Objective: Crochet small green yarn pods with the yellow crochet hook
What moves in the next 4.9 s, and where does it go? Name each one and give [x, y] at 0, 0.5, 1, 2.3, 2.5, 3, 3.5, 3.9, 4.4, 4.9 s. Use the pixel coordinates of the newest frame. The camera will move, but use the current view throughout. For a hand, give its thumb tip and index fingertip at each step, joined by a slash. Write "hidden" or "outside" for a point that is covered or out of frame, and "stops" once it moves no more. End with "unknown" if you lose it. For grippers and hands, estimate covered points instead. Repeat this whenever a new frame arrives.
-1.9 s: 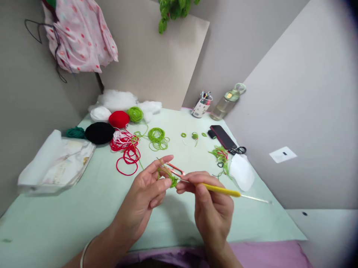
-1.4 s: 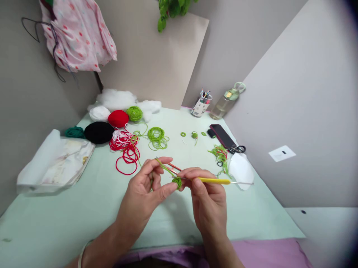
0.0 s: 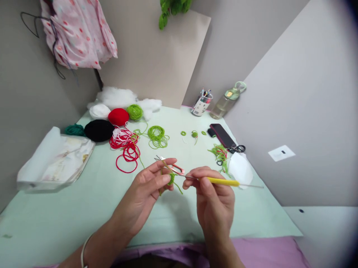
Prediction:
yellow crochet hook: [219, 182] [210, 173] [221, 197] [203, 205] [220, 182] [214, 174] [188, 223] [215, 177] [200, 209] [213, 175]
small green crochet piece: [171, 179] [177, 180] [175, 179] [177, 184] [170, 178] [176, 181] [176, 179] [172, 178] [174, 189] [176, 179]
left hand: [174, 171]/[176, 159] [180, 178]/[179, 162] [176, 177]/[176, 161] [178, 172]/[179, 161] [175, 172]/[176, 163] [177, 178]/[178, 164] [178, 178]/[177, 160] [175, 173]/[176, 160] [178, 173]/[179, 162] [181, 179]/[180, 164]
right hand: [202, 176]/[194, 175] [197, 171]/[189, 173] [195, 188]/[186, 183] [183, 185]/[177, 178] [200, 178]/[193, 176] [201, 173]/[191, 177] [179, 190]/[169, 184] [201, 175]/[193, 177] [181, 185]/[177, 178] [195, 172]/[187, 172]

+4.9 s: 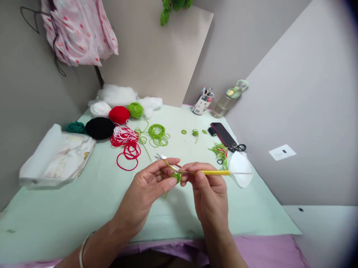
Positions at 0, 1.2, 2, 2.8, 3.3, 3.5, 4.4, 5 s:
yellow crochet hook: [213, 173] [219, 197] [218, 180] [215, 205] [219, 187] [208, 182] [212, 170] [213, 201]
small green crochet piece: [176, 177] [173, 178] [168, 175] [173, 179] [170, 178] [175, 181] [176, 179] [173, 178]
left hand: [181, 177]/[180, 162] [175, 174]/[179, 159] [174, 170]/[177, 161] [175, 177]/[174, 161] [173, 171]/[175, 158] [180, 177]/[179, 161] [178, 176]/[179, 161] [175, 177]/[173, 161]
right hand: [195, 170]/[187, 170] [196, 188]/[191, 183] [197, 175]/[189, 173] [191, 189]/[181, 183] [197, 181]/[189, 177] [190, 177]/[181, 175] [200, 170]/[190, 174] [187, 187]/[177, 183]

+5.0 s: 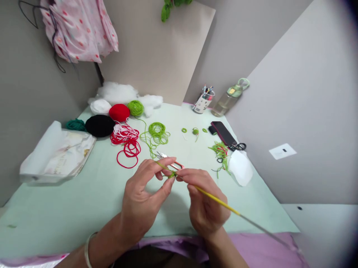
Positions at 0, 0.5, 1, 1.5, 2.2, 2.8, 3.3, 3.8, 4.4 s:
yellow crochet hook: [213, 197] [215, 178] [221, 185] [212, 168] [187, 215] [189, 209] [207, 175] [208, 169] [207, 173]
left hand: [175, 174]/[174, 158] [176, 172]/[178, 159] [175, 168]/[177, 161] [179, 173]/[177, 158] [177, 172]/[177, 157] [179, 171]/[179, 158] [181, 175]/[180, 162] [178, 174]/[183, 158] [179, 175]/[182, 158]
right hand: [187, 184]/[177, 180] [197, 175]/[188, 173] [195, 176]/[188, 171] [201, 167]/[191, 171] [179, 186]/[171, 180] [181, 180]/[175, 174] [189, 172]/[181, 169] [197, 166]/[189, 168] [195, 170]/[188, 171]

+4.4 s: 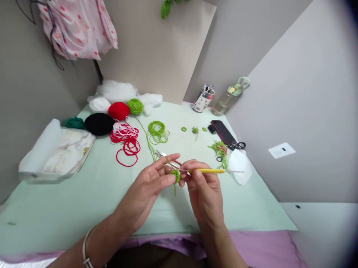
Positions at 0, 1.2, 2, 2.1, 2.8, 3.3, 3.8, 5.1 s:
yellow crochet hook: [207, 171] [211, 165] [218, 196] [228, 181] [205, 152] [198, 152] [202, 156] [243, 200]
small green crochet piece: [176, 176] [177, 180] [176, 171] [180, 171] [175, 157] [172, 159] [174, 164] [195, 198]
left hand: [179, 173]/[182, 156] [177, 174]/[177, 158] [173, 170]/[175, 160] [178, 170]/[179, 163] [180, 157]/[176, 147] [176, 156]/[172, 150] [176, 160]/[174, 154] [200, 196]/[194, 175]
right hand: [195, 169]/[187, 169] [200, 166]/[192, 172] [193, 181]/[182, 182] [199, 176]/[187, 178] [193, 150]/[185, 153] [186, 149]/[180, 151] [190, 156]/[183, 149] [224, 192]/[214, 194]

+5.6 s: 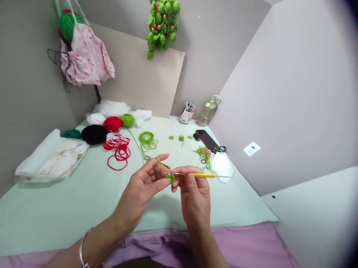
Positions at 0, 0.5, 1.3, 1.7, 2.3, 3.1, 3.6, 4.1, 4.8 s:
yellow crochet hook: [201, 175] [215, 179] [197, 203] [209, 185] [203, 185] [206, 183] [214, 183] [211, 207] [189, 219]
small green crochet piece: [171, 178] [174, 186] [170, 178] [173, 185] [176, 181] stops
left hand: [173, 177]/[167, 155] [176, 182]/[174, 164] [173, 176]/[174, 163] [174, 181]/[175, 165] [178, 179]/[178, 166] [180, 182]/[178, 165] [176, 180]/[177, 167] [177, 181]/[178, 169] [179, 179]/[179, 166]
right hand: [189, 171]/[181, 173] [199, 177]/[190, 183] [174, 188]/[170, 182] [195, 181]/[187, 182] [185, 180]/[178, 178] [191, 177]/[185, 177] [199, 179]/[190, 181] [190, 190]/[182, 187] [178, 192]/[174, 185]

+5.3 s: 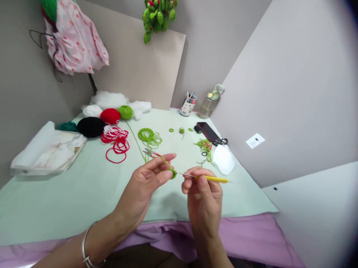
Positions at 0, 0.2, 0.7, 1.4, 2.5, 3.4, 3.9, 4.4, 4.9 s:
yellow crochet hook: [213, 179] [206, 184] [209, 173] [202, 177] [137, 135] [198, 179] [189, 211] [214, 177] [210, 179]
small green crochet piece: [173, 173] [176, 177] [174, 176] [175, 178] [111, 146] [170, 174] [171, 175] [172, 176] [178, 176]
loose coil of green yarn: [148, 137] [148, 137] [148, 137] [148, 137] [167, 125] [167, 130] stops
left hand: [176, 170]/[176, 157] [182, 179]/[183, 164] [180, 171]/[182, 157] [177, 171]/[178, 162] [116, 133]/[113, 132] [172, 168]/[171, 156] [178, 168]/[177, 153] [176, 169]/[175, 155] [179, 172]/[178, 155]
right hand: [199, 173]/[191, 174] [189, 176]/[182, 175] [198, 170]/[191, 170] [185, 172]/[179, 172] [186, 33]/[177, 40] [179, 174]/[174, 170] [175, 180]/[170, 172] [192, 173]/[183, 175] [192, 169]/[185, 170]

